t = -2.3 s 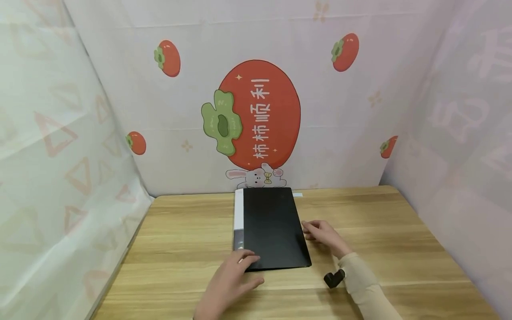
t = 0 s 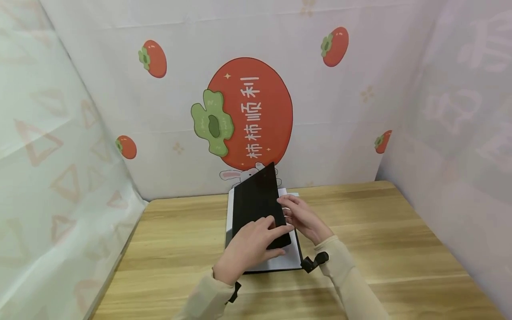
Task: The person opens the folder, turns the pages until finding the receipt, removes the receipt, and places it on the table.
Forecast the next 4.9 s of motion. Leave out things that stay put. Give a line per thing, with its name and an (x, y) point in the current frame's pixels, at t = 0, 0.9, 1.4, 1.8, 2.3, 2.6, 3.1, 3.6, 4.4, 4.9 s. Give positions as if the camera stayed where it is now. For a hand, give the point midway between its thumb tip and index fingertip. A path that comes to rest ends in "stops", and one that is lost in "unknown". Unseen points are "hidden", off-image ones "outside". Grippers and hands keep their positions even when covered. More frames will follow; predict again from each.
black folder: (261, 222) (253, 226) (245, 231) (239, 229) (230, 229) (229, 230) (224, 232) stops
left hand: (289, 244) (265, 237) (227, 230) (201, 233) (181, 240) (172, 243) (147, 255) (137, 263) (146, 283) (151, 288)
right hand: (278, 202) (294, 217) (297, 222) (293, 221) stops

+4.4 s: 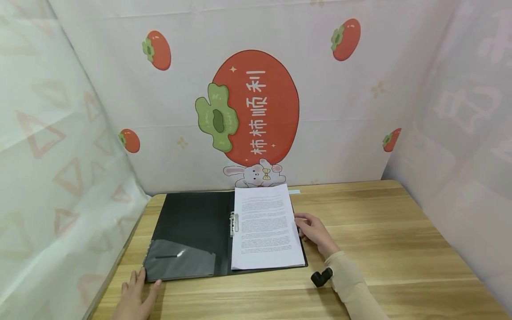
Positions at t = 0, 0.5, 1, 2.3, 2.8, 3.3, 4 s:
printed white sheet: (265, 227) (265, 227) (265, 225) (260, 227) (257, 222) stops
left hand: (148, 278) (153, 282) (150, 279) (246, 246) (264, 241) (269, 243) (264, 247)
right hand: (296, 219) (296, 220) (295, 221) (279, 217) (266, 219) (257, 221) (253, 221)

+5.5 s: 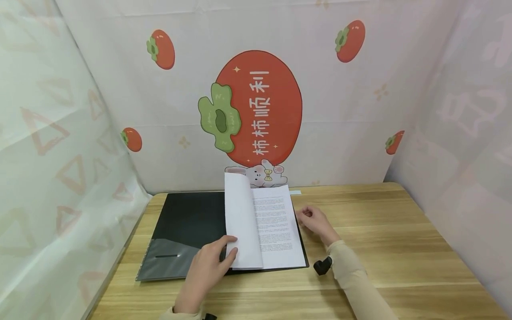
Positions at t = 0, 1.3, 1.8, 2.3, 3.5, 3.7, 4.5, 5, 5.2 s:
printed white sheet: (241, 221) (217, 229) stops
left hand: (236, 248) (198, 252) (193, 254) (191, 258) (192, 262) stops

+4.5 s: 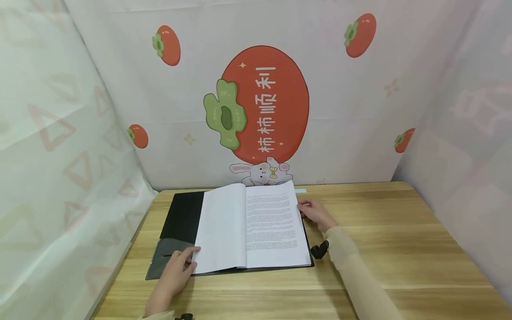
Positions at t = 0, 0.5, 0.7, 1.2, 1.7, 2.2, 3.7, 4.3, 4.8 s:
printed white sheet: (222, 228) (222, 229) (221, 229) (221, 228) (221, 227) (224, 227) (211, 227) stops
printed white sheet: (274, 225) (274, 225) (274, 224) (274, 224) (274, 224) (272, 223) (258, 221) stops
left hand: (196, 258) (197, 259) (197, 259) (195, 257) (198, 259) (209, 248) (266, 239) (265, 242) (263, 241)
right hand: (299, 206) (298, 205) (298, 205) (297, 205) (297, 204) (289, 201) (250, 205) stops

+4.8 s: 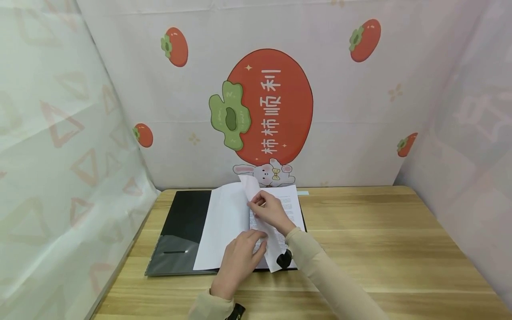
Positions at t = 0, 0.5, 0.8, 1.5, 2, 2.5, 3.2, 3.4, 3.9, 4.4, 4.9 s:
printed white sheet: (262, 222) (258, 222) (255, 221) (238, 220) (233, 221) (228, 224) (224, 226) stops
printed white sheet: (290, 210) (290, 210) (290, 210) (290, 210) (290, 210) (290, 210) (290, 210) (290, 210) (275, 221) (278, 222) (278, 225)
left hand: (265, 242) (256, 240) (250, 239) (224, 235) (218, 236) (210, 241) (205, 246) stops
right hand: (250, 205) (264, 200) (282, 198) (302, 204) (303, 203) (303, 205) stops

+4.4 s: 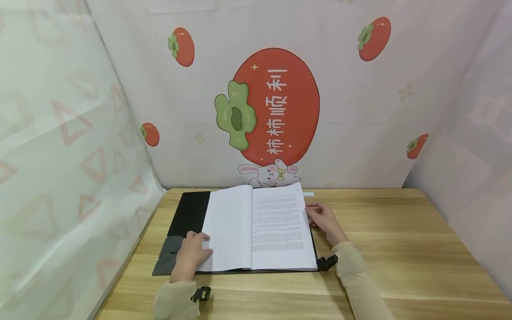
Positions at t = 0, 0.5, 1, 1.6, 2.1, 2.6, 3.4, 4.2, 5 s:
left hand: (209, 248) (209, 248) (211, 245) (212, 245) (218, 242) (234, 233) (286, 241) (287, 244) (285, 247)
right hand: (307, 209) (307, 209) (306, 210) (304, 210) (300, 208) (297, 205) (284, 208) (276, 210) (273, 213)

